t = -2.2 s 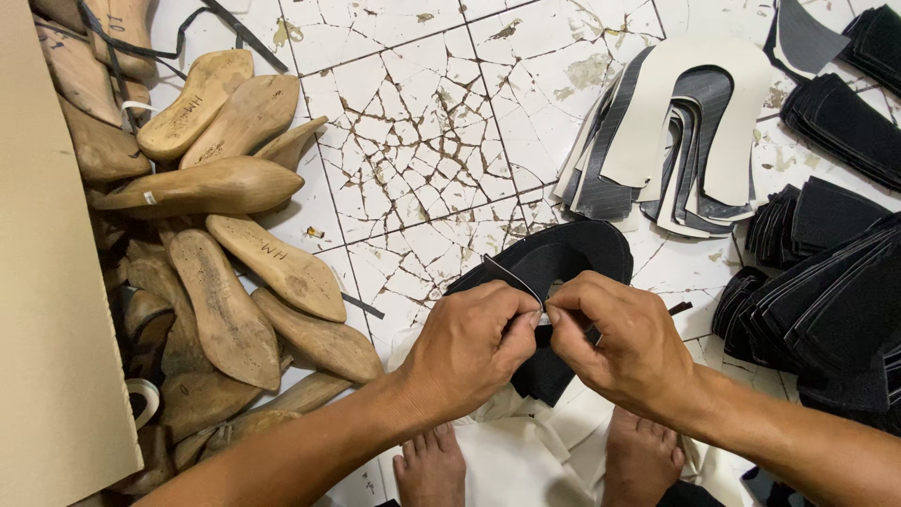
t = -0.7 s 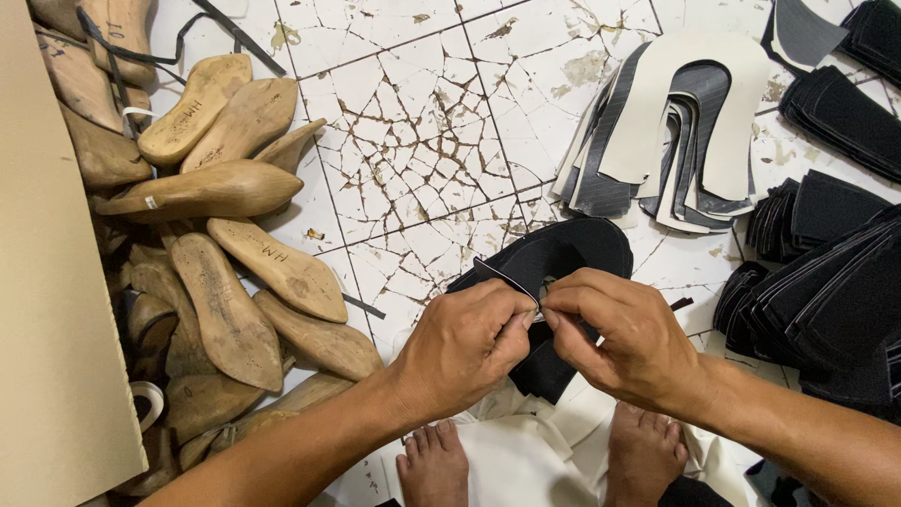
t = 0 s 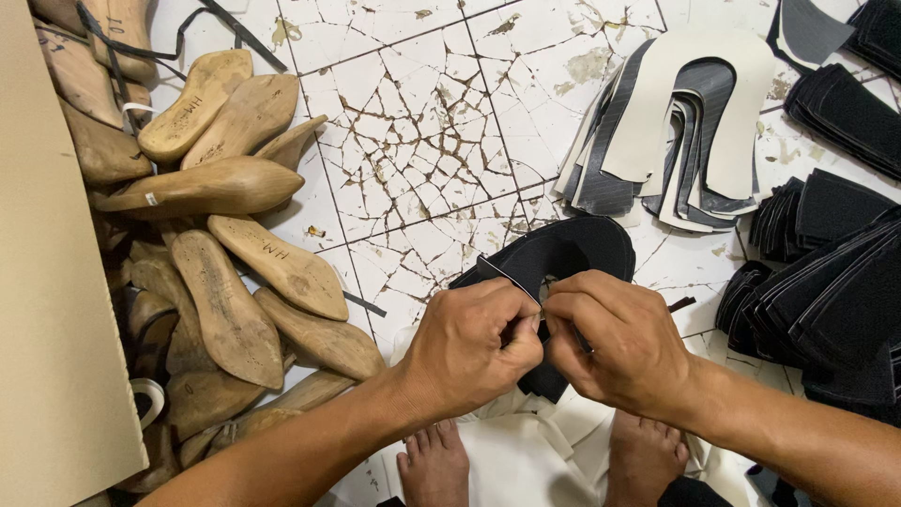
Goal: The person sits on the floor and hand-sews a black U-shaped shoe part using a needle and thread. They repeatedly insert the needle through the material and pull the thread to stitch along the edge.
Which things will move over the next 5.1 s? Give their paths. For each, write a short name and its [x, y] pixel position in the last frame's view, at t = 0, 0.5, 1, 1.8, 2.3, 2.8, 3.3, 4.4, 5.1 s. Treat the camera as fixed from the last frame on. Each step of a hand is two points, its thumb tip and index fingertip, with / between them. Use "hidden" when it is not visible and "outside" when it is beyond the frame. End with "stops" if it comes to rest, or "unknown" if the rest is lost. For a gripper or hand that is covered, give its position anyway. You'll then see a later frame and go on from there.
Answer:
left hand: [531, 322]/[524, 320] [530, 327]/[525, 323] [530, 329]/[526, 325] [533, 336]/[524, 333] [529, 338]/[523, 337] [533, 338]/[529, 334] [529, 340]/[529, 335] [502, 294]/[514, 287] [514, 341]/[519, 334]
right hand: [555, 319]/[554, 304] [555, 323]/[554, 308] [554, 324]/[555, 311] [560, 332]/[555, 317] [557, 336]/[554, 321] [560, 330]/[559, 317] [563, 329]/[562, 320] [558, 344]/[560, 335] [552, 351]/[543, 360]

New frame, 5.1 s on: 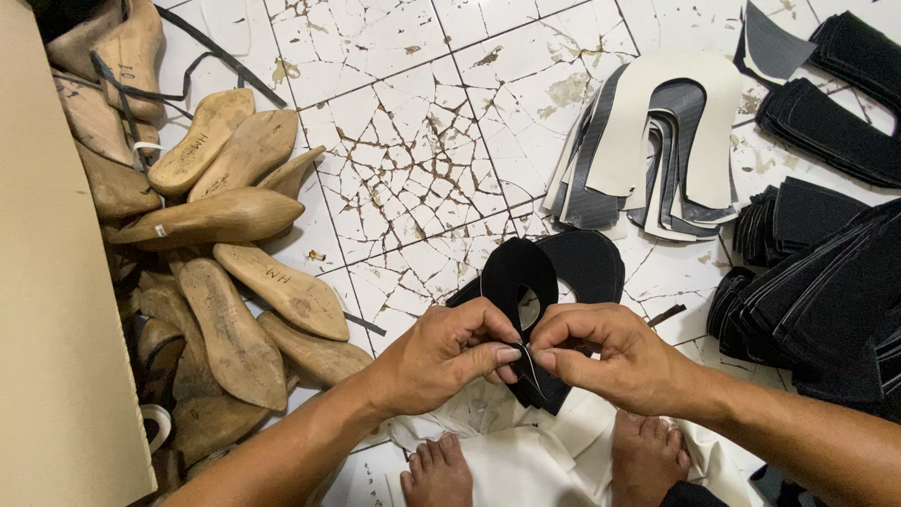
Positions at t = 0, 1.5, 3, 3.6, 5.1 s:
left hand: [509, 352]/[514, 345] [522, 357]/[520, 354] [525, 358]/[517, 357] [526, 357]/[518, 358] [529, 347]/[531, 357]
right hand: [546, 361]/[539, 370] [548, 358]/[543, 369] [557, 357]/[551, 370] [548, 359]/[549, 371] [553, 350]/[553, 344]

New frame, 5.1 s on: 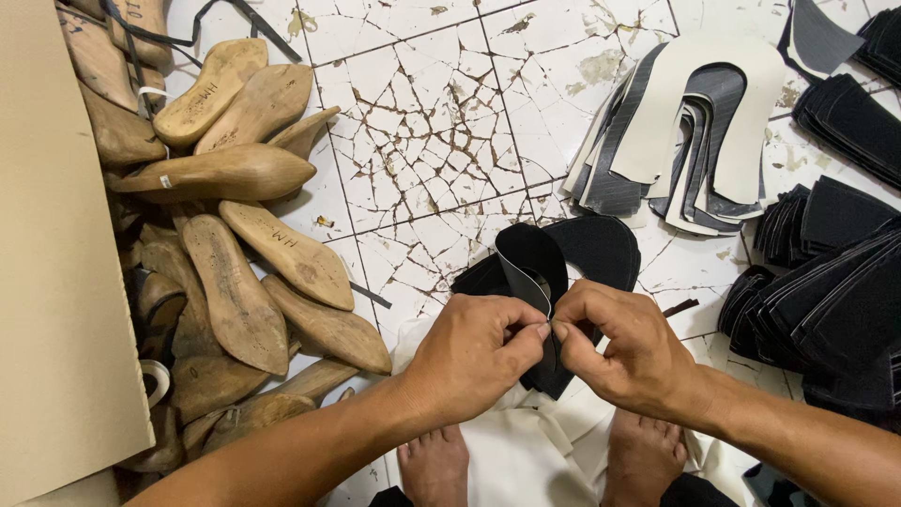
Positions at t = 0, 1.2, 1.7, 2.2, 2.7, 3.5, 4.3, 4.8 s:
left hand: [543, 330]/[543, 341] [531, 338]/[535, 347] [529, 342]/[533, 345] [527, 345]/[527, 345] [526, 346]/[526, 353] [519, 349]/[519, 352] [529, 341]/[528, 347] [526, 345]/[526, 349]
right hand: [566, 336]/[567, 329] [567, 341]/[566, 332] [563, 345]/[562, 338] [562, 351]/[561, 343] [558, 348]/[556, 341] [551, 351]/[554, 345] [553, 340]/[550, 332] [552, 353]/[550, 339]

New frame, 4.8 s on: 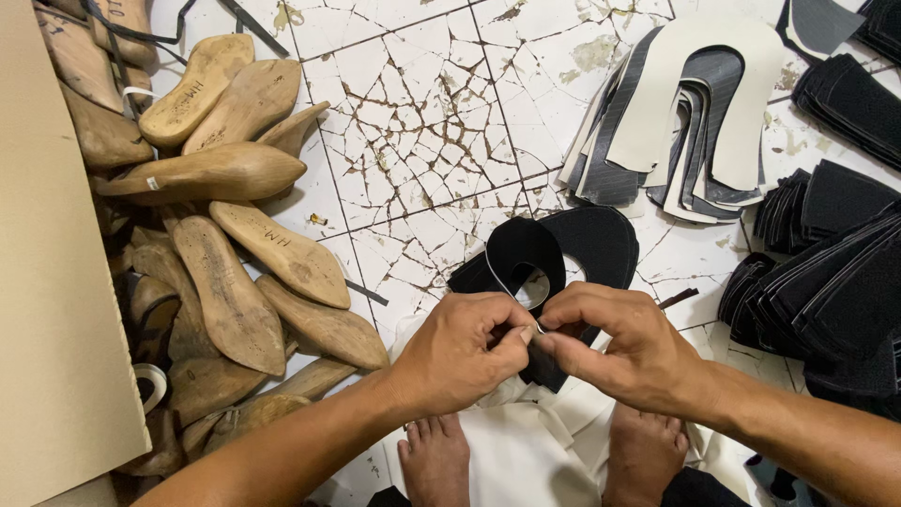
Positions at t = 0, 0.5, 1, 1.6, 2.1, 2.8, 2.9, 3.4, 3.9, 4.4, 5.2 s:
black U-shaped shoe upper: [527, 284] [515, 284] [499, 285] [517, 301] [518, 320] [516, 330] [515, 330] [534, 320] [535, 316] [530, 324] [540, 323]
left hand: [523, 340]/[524, 344] [515, 328]/[518, 310] [513, 319]/[510, 306] [516, 348]/[512, 294] [521, 319]/[516, 306] [523, 328]/[521, 274] [522, 326]/[521, 275] [531, 313]/[535, 302] [531, 312]/[533, 301] [530, 318]/[532, 314] [531, 331]/[529, 329]
right hand: [550, 347]/[547, 333] [569, 347]/[565, 329] [561, 359]/[563, 312] [565, 334]/[558, 324] [555, 350]/[555, 344] [558, 329]/[542, 338] [556, 330]/[543, 337] [567, 320]/[558, 332] [568, 318]/[559, 325] [565, 331]/[553, 335] [563, 336]/[550, 343]

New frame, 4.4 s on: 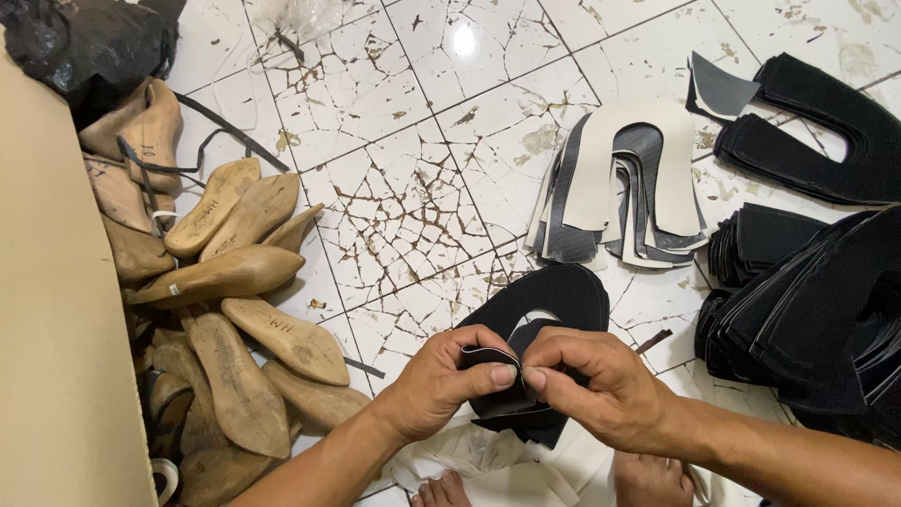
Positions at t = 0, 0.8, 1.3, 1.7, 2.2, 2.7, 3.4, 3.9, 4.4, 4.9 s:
black U-shaped shoe upper: [507, 377] [517, 375] [513, 370] [513, 368] [514, 367] [510, 367] [511, 368] [512, 366] [513, 366] [517, 350]
left hand: [506, 371]/[510, 368] [508, 383]/[508, 382] [511, 384]/[508, 381] [512, 386]/[509, 385] [518, 398]/[509, 393] [514, 396]/[508, 393] [516, 394]/[510, 391] [517, 397]/[510, 392] [520, 398]/[518, 385] [513, 386]/[519, 367]
right hand: [537, 379]/[529, 385] [538, 385]/[529, 393] [541, 385]/[535, 389] [541, 387]/[534, 395] [552, 393]/[544, 394] [544, 392]/[537, 393] [547, 391]/[542, 391] [547, 389]/[543, 392] [550, 390]/[550, 396] [537, 358]/[535, 363]

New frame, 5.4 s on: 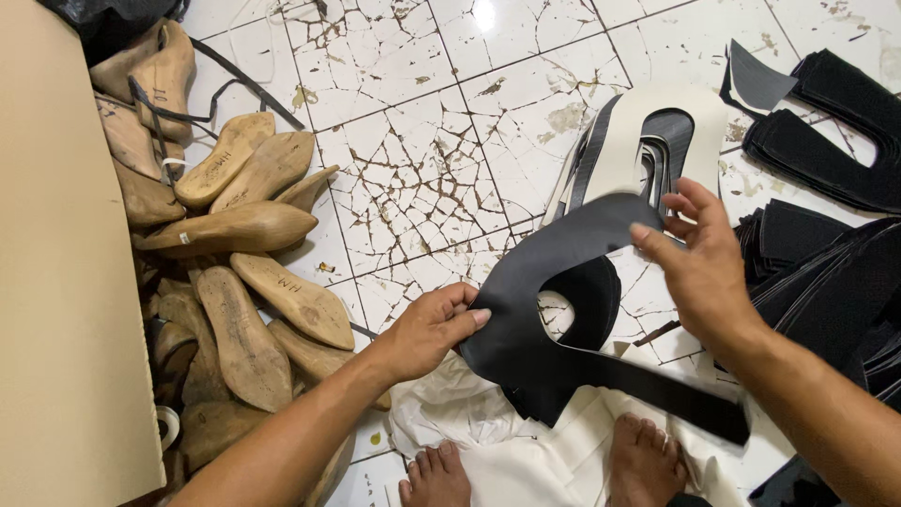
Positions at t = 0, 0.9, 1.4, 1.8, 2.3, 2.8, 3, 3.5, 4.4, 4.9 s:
black U-shaped shoe upper: [542, 303] [534, 332] [554, 327] [534, 346] [549, 359] [521, 360] [531, 340] [525, 307] [542, 343] [524, 353]
left hand: [482, 315]/[490, 317] [503, 316]/[528, 317] [495, 342]/[505, 340] [503, 347]/[505, 344] [512, 346]/[517, 328] [489, 315]/[507, 323] [481, 314]/[500, 332] [459, 332]/[484, 336] [468, 301]/[476, 299] [494, 309]/[490, 282]
right hand: [636, 224]/[674, 179] [545, 365]/[552, 302] [579, 329]/[579, 291] [557, 355]/[550, 294] [557, 336]/[549, 339] [569, 314]/[562, 326] [584, 296]/[574, 309] [634, 268]/[622, 273] [568, 341]/[572, 342] [552, 328]/[544, 329]

